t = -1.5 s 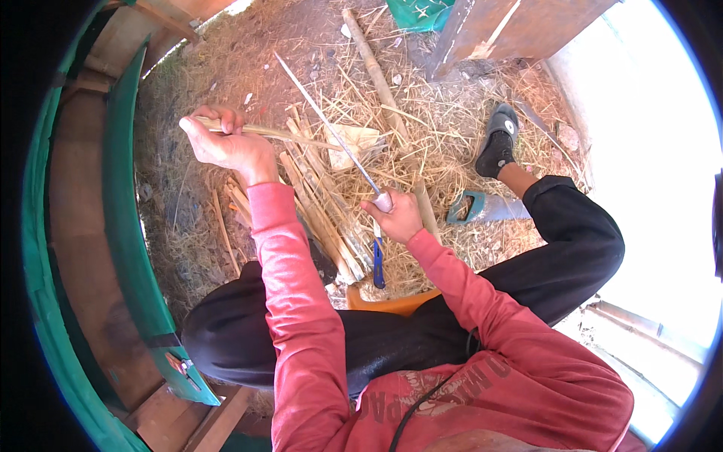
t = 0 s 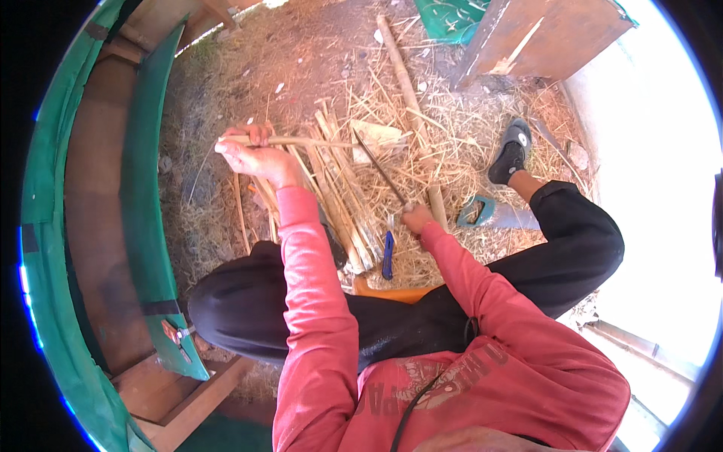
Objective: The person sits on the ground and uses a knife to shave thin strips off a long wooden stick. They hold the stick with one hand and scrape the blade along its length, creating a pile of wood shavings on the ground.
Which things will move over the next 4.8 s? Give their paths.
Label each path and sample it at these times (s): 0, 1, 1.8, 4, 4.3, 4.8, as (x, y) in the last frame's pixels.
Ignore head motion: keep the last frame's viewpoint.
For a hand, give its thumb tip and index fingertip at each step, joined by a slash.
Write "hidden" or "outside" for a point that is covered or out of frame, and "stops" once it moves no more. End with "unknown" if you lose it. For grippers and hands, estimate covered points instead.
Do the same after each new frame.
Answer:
long pale split bamboo stick: (289, 141) (287, 145) (286, 153) (279, 157) (280, 162) (278, 164)
long metal machete: (383, 175) (374, 136) (398, 189) (390, 182) (365, 140) (375, 142)
left hand: (212, 150)/(243, 140) (207, 157)/(236, 148) (203, 173)/(231, 159) (204, 189)/(234, 165) stops
right hand: (401, 213)/(406, 218) (391, 201)/(398, 204) (406, 217)/(413, 215) (404, 217)/(418, 216) (391, 205)/(397, 207) (398, 206)/(405, 207)

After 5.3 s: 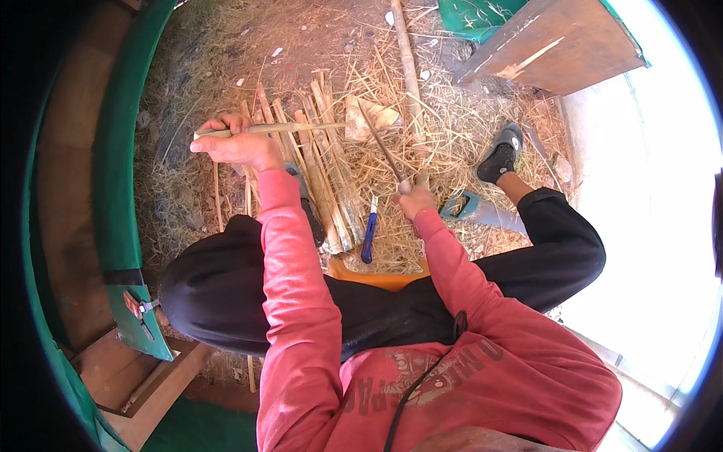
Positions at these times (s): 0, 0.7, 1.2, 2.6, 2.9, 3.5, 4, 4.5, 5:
long pale split bamboo stick: (275, 128) (281, 124) (232, 58) (228, 85) (237, 100) (269, 81) (230, 1) outside outside
long metal machete: (384, 151) (386, 178) (444, 232) stops
right hand: (392, 196)/(404, 198) (393, 216)/(402, 214) (410, 141)/(402, 135) (499, 106)/(492, 82) (489, 120)/(481, 115) (472, 72)/(472, 61) (458, 86)/(466, 79) (395, 126)/(363, 124) (402, 98)/(366, 92)

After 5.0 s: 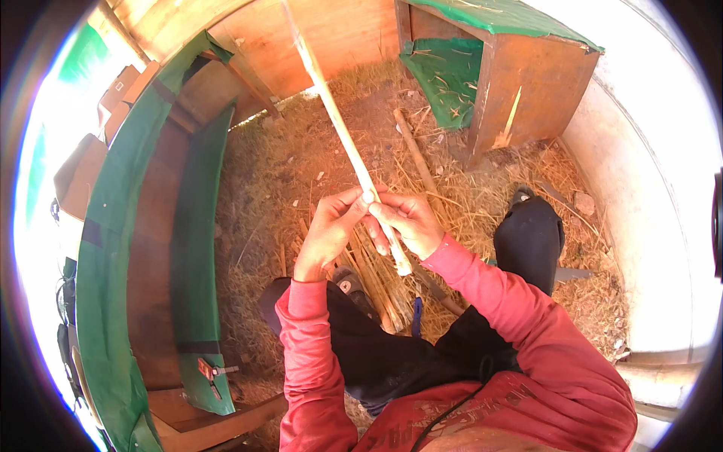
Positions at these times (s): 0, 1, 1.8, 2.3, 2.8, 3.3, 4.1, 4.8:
long pale split bamboo stick: (345, 138) (280, 158) (269, 125) (277, 143) (339, 129) (343, 134) (351, 150) (355, 168)
blue utility knife: (417, 314) (417, 282) (403, 152) (423, 144) (355, 156) (345, 168) (382, 140) (364, 177)
left hand: (369, 194)/(381, 186) (287, 189)/(303, 172) (292, 181)/(302, 158) (289, 184)/(307, 167) (350, 188)/(358, 184) (347, 197)/(363, 202) (372, 213)/(379, 209) (348, 217)/(379, 222)
right hand: (376, 205)/(359, 206) (423, 296)/(431, 292) (437, 159)/(433, 150) (443, 161)/(433, 135) (378, 171)/(378, 156) (374, 175)/(369, 163) (403, 176)/(403, 153) (381, 210)/(383, 188)

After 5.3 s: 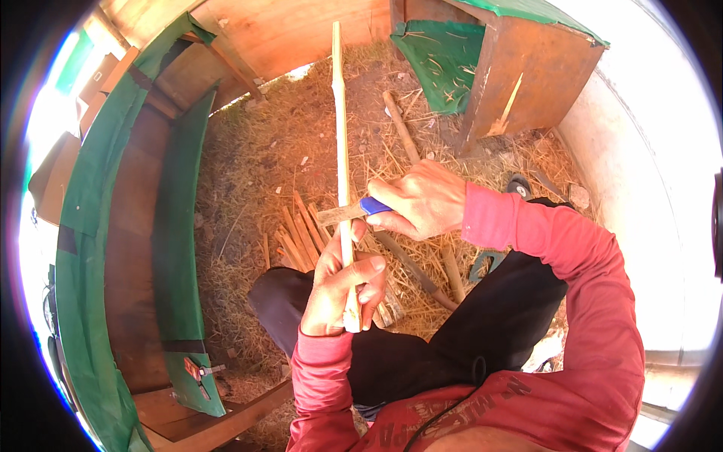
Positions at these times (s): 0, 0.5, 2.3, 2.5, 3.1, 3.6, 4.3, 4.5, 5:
long pale split bamboo stick: (343, 175) (343, 182) (365, 148) (317, 156) (342, 164) (294, 188) (371, 139) (369, 139) (332, 153)
blue utility knife: (368, 207) (370, 168) (449, 41) (400, 155) (370, 165) (395, 139) (384, 157) (387, 165) (362, 175)
left hand: (374, 250)/(367, 233) (375, 261)/(366, 260) (348, 247)/(373, 266) (340, 240)/(367, 247) (362, 250)/(382, 256) (353, 255)/(369, 255) (392, 226)/(410, 232) (374, 226)/(393, 253) (338, 228)/(363, 257)
right hand: (381, 223)/(380, 191) (392, 176)/(400, 158) (435, 51)/(453, 55) (403, 170)/(410, 151) (385, 153)/(400, 138) (394, 157)/(406, 149) (362, 179)/(368, 189) (373, 186)/(384, 172) (368, 161)/(386, 142)

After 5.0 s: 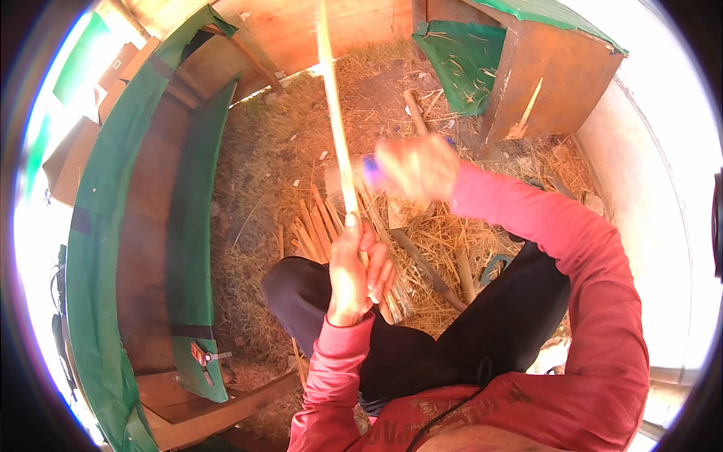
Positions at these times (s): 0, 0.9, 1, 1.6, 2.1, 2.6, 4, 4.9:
long pale split bamboo stick: (341, 147) (344, 135) (363, 141) (350, 138) (350, 148) (350, 148) (352, 122) (349, 124)
blue utility knife: (372, 171) (375, 168) (434, 59) (380, 209) (398, 139) (375, 205) (378, 178) (396, 149)
left hand: (343, 221)/(367, 252) (341, 232)/(358, 268) (355, 246)/(376, 283) (346, 234)/(359, 271) (342, 232)/(356, 266) (346, 235)/(364, 268) (351, 225)/(374, 253) (352, 222)/(376, 253)
right hand: (379, 157)/(398, 138) (380, 181)/(402, 162) (425, 93)/(446, 93) (387, 223)/(402, 201) (395, 155)/(417, 145) (380, 210)/(399, 186) (381, 197)/(390, 171) (397, 159)/(415, 140)

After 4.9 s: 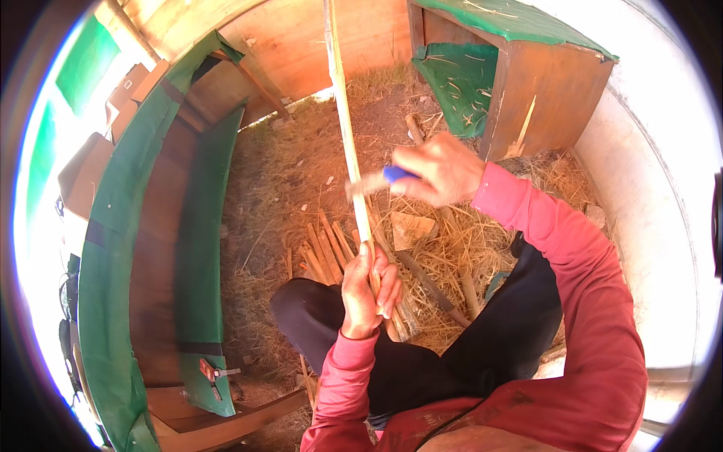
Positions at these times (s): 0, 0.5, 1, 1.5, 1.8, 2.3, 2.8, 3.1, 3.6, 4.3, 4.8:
long pale split bamboo stick: (350, 153) (408, 148) (332, 163) (348, 170) (353, 173) (332, 177) (332, 172) (346, 176) (375, 166) (363, 165) (394, 168)
blue utility knife: (393, 174) (439, 56) (389, 216) (382, 135) (389, 149) (375, 231) (419, 97) (380, 212) (394, 110) (444, 73) (435, 76)
left hand: (355, 242)/(378, 270) (385, 252)/(406, 281) (346, 245)/(374, 263) (364, 258)/(384, 279) (355, 258)/(370, 283) (337, 257)/(350, 282) (348, 257)/(359, 280) (349, 260)/(359, 282) (368, 259)/(378, 283) (365, 270)/(375, 293) (382, 275)/(388, 298)
right hand: (395, 183)/(411, 165) (430, 66)/(444, 75) (394, 227)/(402, 206) (384, 148)/(408, 141) (389, 158)/(409, 158) (381, 246)/(392, 222) (413, 106)/(428, 117) (385, 221)/(399, 205) (390, 121)/(412, 118) (439, 79)/(450, 93) (410, 82)/(416, 99)

